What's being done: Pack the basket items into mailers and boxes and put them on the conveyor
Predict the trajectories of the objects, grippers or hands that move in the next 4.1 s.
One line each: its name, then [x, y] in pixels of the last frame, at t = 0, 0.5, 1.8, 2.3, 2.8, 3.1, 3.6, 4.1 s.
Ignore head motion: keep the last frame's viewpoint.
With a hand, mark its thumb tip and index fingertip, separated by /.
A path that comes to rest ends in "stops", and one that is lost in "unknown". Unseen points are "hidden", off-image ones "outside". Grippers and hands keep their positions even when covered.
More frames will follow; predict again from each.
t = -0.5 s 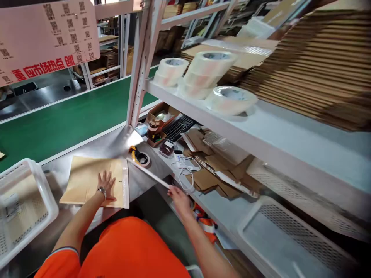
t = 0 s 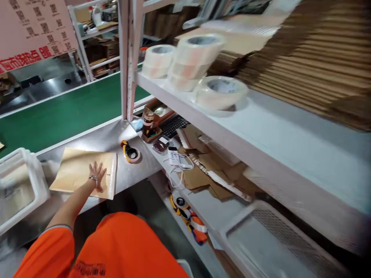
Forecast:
large yellow padded mailer: [85, 173] [86, 174] [92, 175] [92, 170] [92, 165] [84, 164] stops
white shipping label: [8, 193] [8, 193] [8, 193] [30, 188] [53, 183] [69, 179] [90, 168] [89, 166]
left hand: [102, 194]/[105, 169] [105, 195]/[107, 170] [108, 204]/[112, 202] [24, 180]/[20, 180] [15, 187]/[19, 186] [60, 178]/[68, 178] [94, 171]/[97, 173] [96, 168]/[96, 172]

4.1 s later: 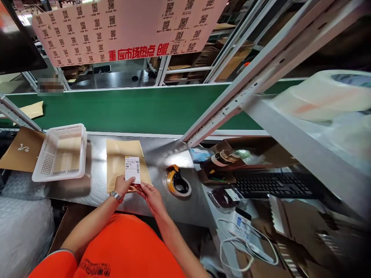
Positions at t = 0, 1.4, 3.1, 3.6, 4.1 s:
white shipping label: [133, 170] [132, 170] [167, 209] [131, 181] [132, 180]
left hand: [138, 176]/[135, 179] [137, 176]/[134, 178] [156, 204]/[160, 205] [127, 192]/[126, 195] [130, 182]/[133, 182]
right hand: [140, 183]/[137, 183] [138, 182]/[136, 182] [168, 210]/[165, 207] [130, 182]/[135, 189] unknown

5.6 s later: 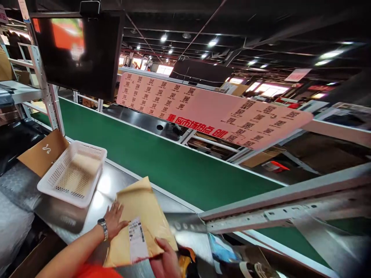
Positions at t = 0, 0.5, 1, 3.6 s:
large yellow padded mailer: [141, 222] [175, 158] [138, 142] [138, 142]
white shipping label: [137, 239] [163, 153] [132, 144] [132, 144]
left hand: [125, 223]/[122, 205] [72, 206]/[70, 205] unknown
right hand: [154, 234]/[151, 216] [188, 163]/[189, 158] [124, 236]/[126, 238] unknown

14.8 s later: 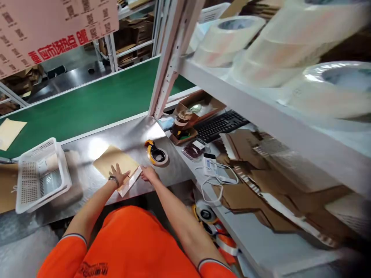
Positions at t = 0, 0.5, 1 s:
left hand: [125, 184]/[128, 171] [127, 185]/[130, 173] [127, 191]/[129, 176]
right hand: [139, 166]/[141, 169] [138, 163]/[137, 165] [134, 162]/[135, 164]

